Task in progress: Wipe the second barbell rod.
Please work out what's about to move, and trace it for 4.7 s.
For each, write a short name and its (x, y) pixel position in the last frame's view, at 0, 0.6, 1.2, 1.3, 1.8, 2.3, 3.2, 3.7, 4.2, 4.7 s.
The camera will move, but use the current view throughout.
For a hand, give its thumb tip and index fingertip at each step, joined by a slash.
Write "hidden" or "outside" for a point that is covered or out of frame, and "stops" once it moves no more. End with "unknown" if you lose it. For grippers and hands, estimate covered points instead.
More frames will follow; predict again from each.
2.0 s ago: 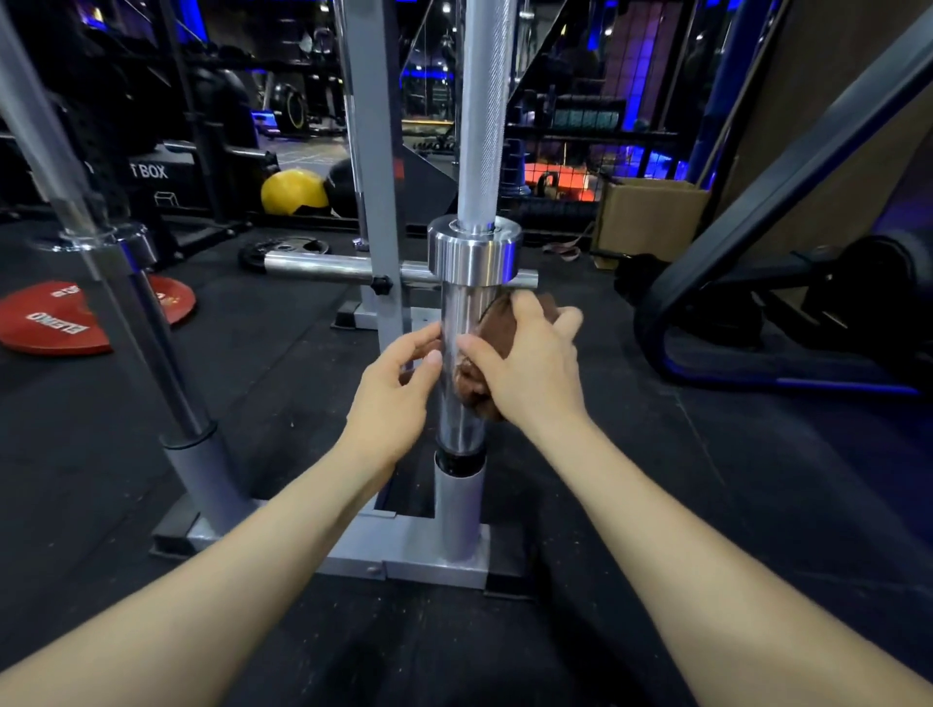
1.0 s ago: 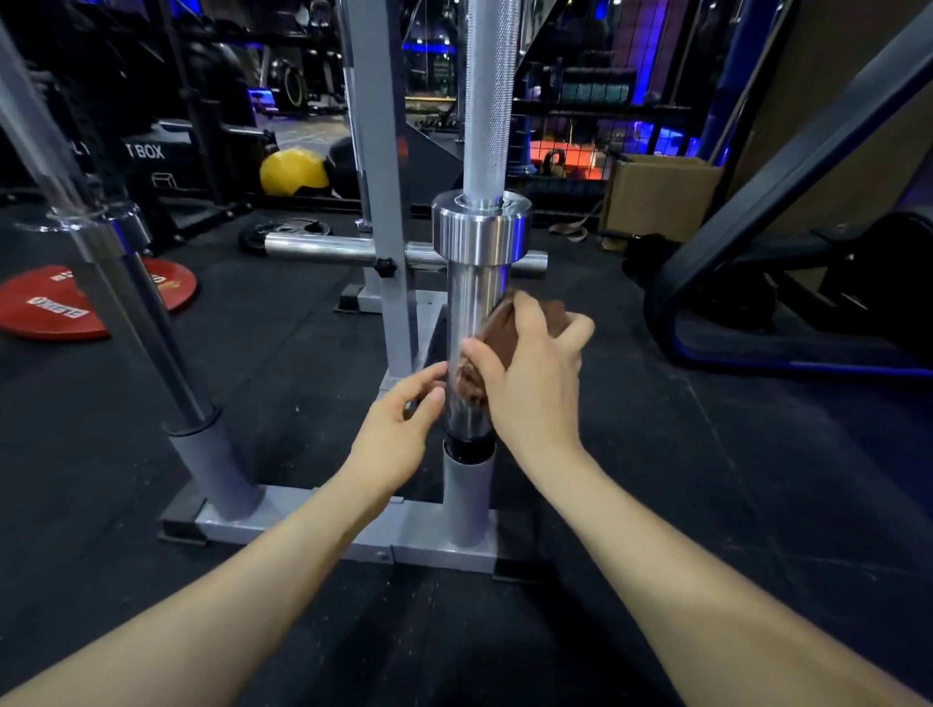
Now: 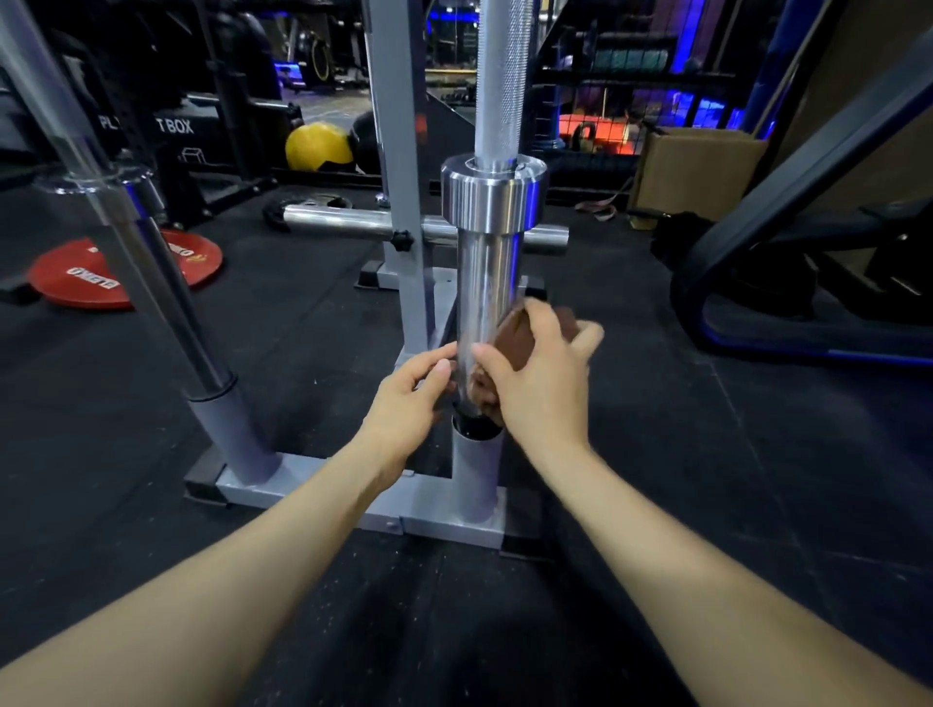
brown cleaning cloth: (512, 350) (508, 402) (502, 354) (495, 323) (494, 366) (499, 321) (481, 386) (489, 431) (472, 310) (476, 387)
left hand: (443, 361)/(462, 343) (454, 350)/(471, 350) (454, 333)/(468, 340) (450, 328)/(467, 321) (460, 361)/(486, 321) (453, 364)/(478, 334) (444, 386)/(475, 351) (434, 412)/(464, 376) (424, 367)/(444, 355) (412, 377)/(433, 382)
right hand: (481, 340)/(518, 299) (488, 400)/(509, 353) (462, 326)/(507, 299) (455, 284)/(507, 261) (484, 325)/(528, 323) (482, 274)/(530, 257) (463, 345)/(525, 333) (463, 399)/(516, 388) (414, 254)/(533, 291) (456, 372)/(525, 387)

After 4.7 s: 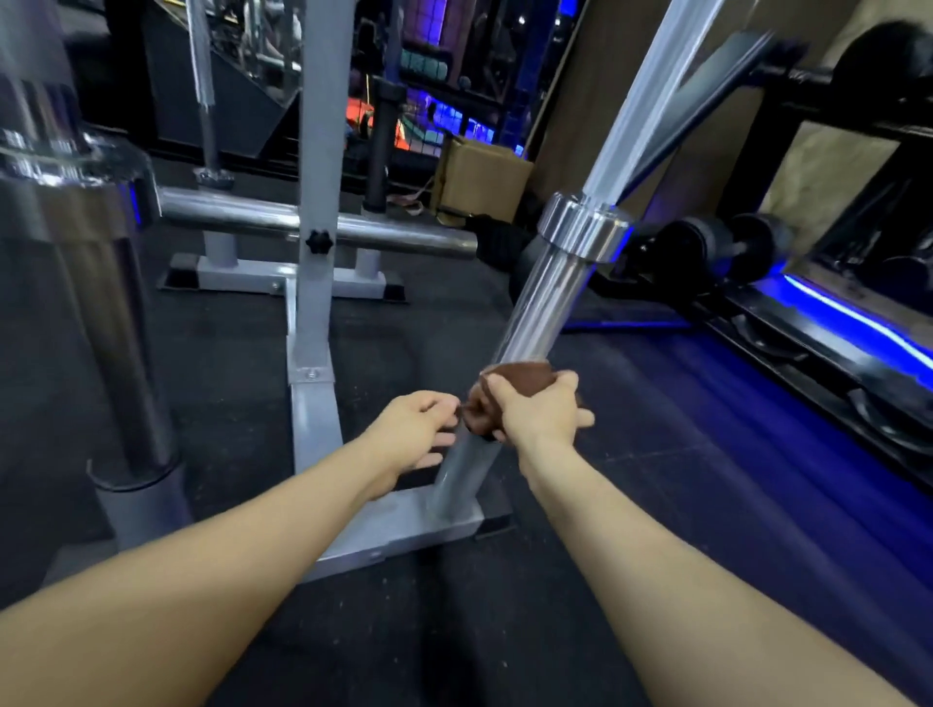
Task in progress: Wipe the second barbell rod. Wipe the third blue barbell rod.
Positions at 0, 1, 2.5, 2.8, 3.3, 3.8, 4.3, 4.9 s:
brown cleaning cloth: (504, 392) (520, 298) (546, 409) (505, 424) (482, 416) (531, 433) (603, 437) outside
left hand: (452, 394)/(465, 395) (568, 299)/(529, 244) (557, 438)/(553, 382) (509, 439)/(511, 407) (492, 430)/(484, 385) (531, 448)/(543, 407) (627, 426)/(602, 394) outside
right hand: (490, 381)/(544, 385) (565, 313)/(571, 281) (553, 422)/(537, 406) (557, 421)/(539, 401) (529, 431)/(518, 376) (551, 431)/(528, 389) (682, 438)/(652, 409) outside

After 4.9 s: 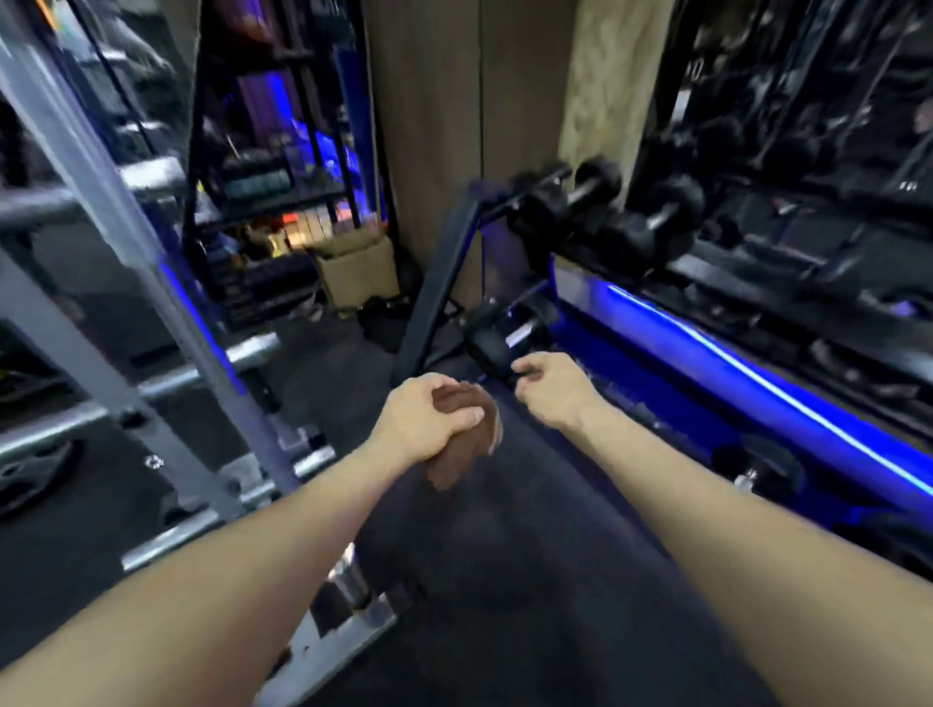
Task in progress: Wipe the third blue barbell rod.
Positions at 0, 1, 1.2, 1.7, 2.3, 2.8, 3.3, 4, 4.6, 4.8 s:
brown cleaning cloth: (464, 431) outside outside outside outside outside outside outside outside outside
left hand: (479, 411)/(465, 389) outside outside outside outside outside outside outside outside outside
right hand: (520, 388)/(507, 371) outside outside outside outside outside outside outside outside outside

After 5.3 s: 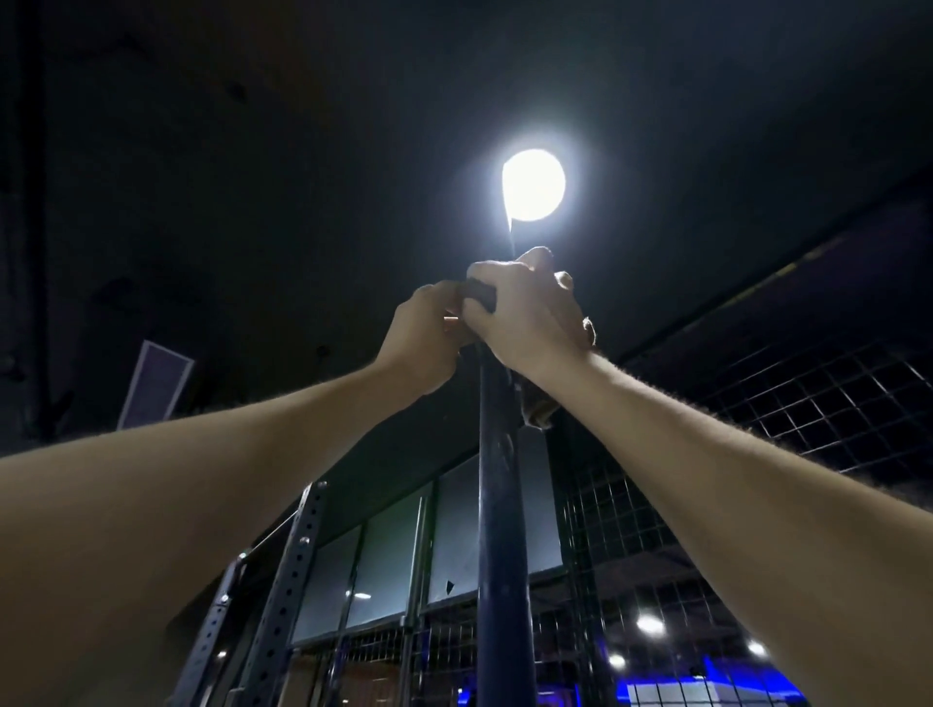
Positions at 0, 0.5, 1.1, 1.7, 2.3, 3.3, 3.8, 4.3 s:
brown cleaning cloth: (531, 391) (522, 390) (491, 396) (489, 408) (504, 426) (471, 425) (473, 426) (477, 433)
left hand: (465, 323)/(491, 303) (470, 323)/(469, 303) (443, 334)/(439, 311) (449, 349)/(442, 334) (475, 359)/(467, 319) (465, 362)/(462, 344) (473, 355)/(475, 332) (458, 357)/(457, 345)
right hand: (475, 293)/(467, 293) (467, 284)/(464, 279) (479, 322)/(485, 317) (480, 343)/(488, 336) (488, 324)/(484, 338) (487, 364)/(487, 356) (489, 318)/(477, 322) (497, 359)/(492, 367)

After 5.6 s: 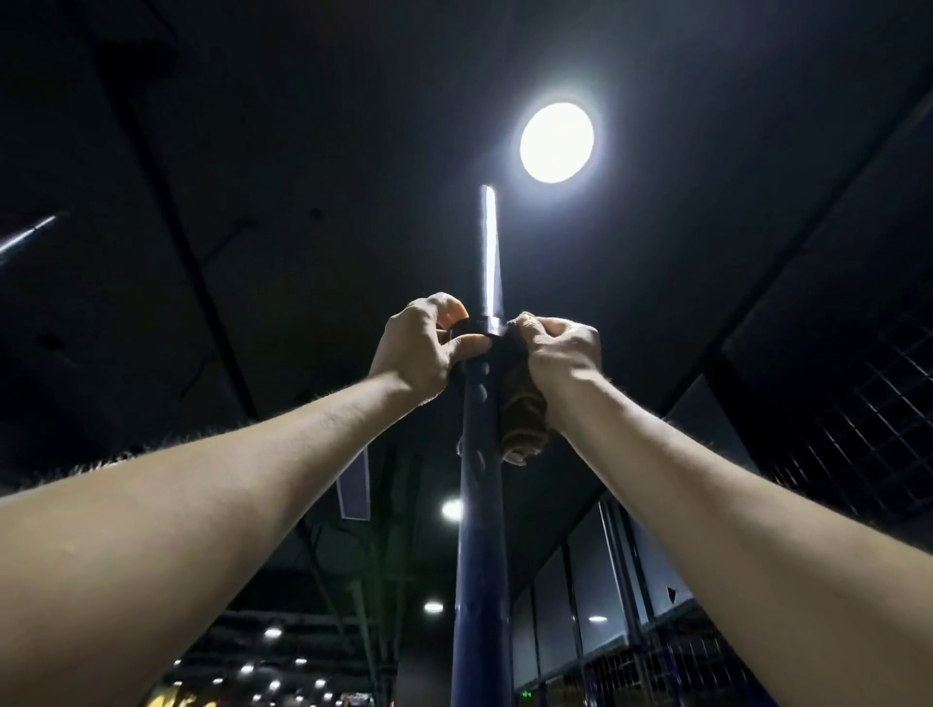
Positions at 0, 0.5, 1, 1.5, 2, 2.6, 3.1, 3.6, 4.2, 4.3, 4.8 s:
brown cleaning cloth: (522, 399) (523, 398) (548, 410) (531, 403) (555, 412) (554, 419) (543, 433) (552, 431) (583, 459) (599, 452) (589, 469)
left hand: (489, 338)/(467, 319) (489, 334)/(470, 317) (485, 336)/(477, 309) (476, 340)/(470, 320) (479, 336)/(474, 312) (494, 335)/(481, 295) (471, 334)/(473, 318) (497, 330)/(492, 304) (493, 325)/(495, 295) (486, 327)/(483, 297) (518, 491)/(529, 487)
right hand: (514, 312)/(508, 327) (501, 306)/(498, 308) (512, 308)/(525, 292) (512, 332)/(515, 322) (512, 332)/(485, 319) (523, 341)/(499, 329) (532, 362)/(515, 350) (538, 350)/(515, 338) (545, 379)/(536, 366) (548, 362)/(561, 343) (523, 367)/(549, 361)

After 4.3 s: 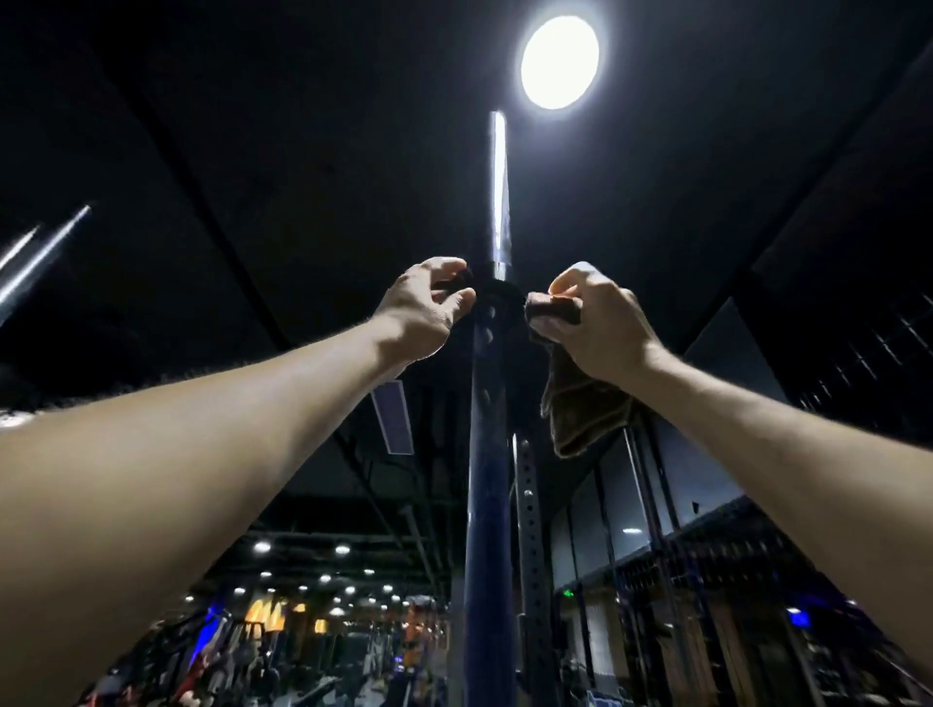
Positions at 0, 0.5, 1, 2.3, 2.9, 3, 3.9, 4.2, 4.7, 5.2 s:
brown cleaning cloth: (580, 394) (562, 410) (533, 429) (494, 388) (485, 400) (509, 385) (518, 395) (511, 400) (510, 424) (515, 414)
left hand: (473, 289)/(469, 260) (498, 433)/(510, 428) (504, 526)/(489, 408) (498, 516)/(485, 418) (492, 512)/(480, 418) (496, 520)/(479, 423) (496, 516)/(478, 425) stops
right hand: (531, 317)/(544, 297) (502, 326)/(528, 318) (473, 357)/(474, 331) (456, 322)/(460, 318) (439, 342)/(435, 330) (458, 336)/(460, 321) (453, 338)/(456, 330) (459, 348)/(461, 347) (453, 360)/(458, 354) (450, 357)/(456, 337)

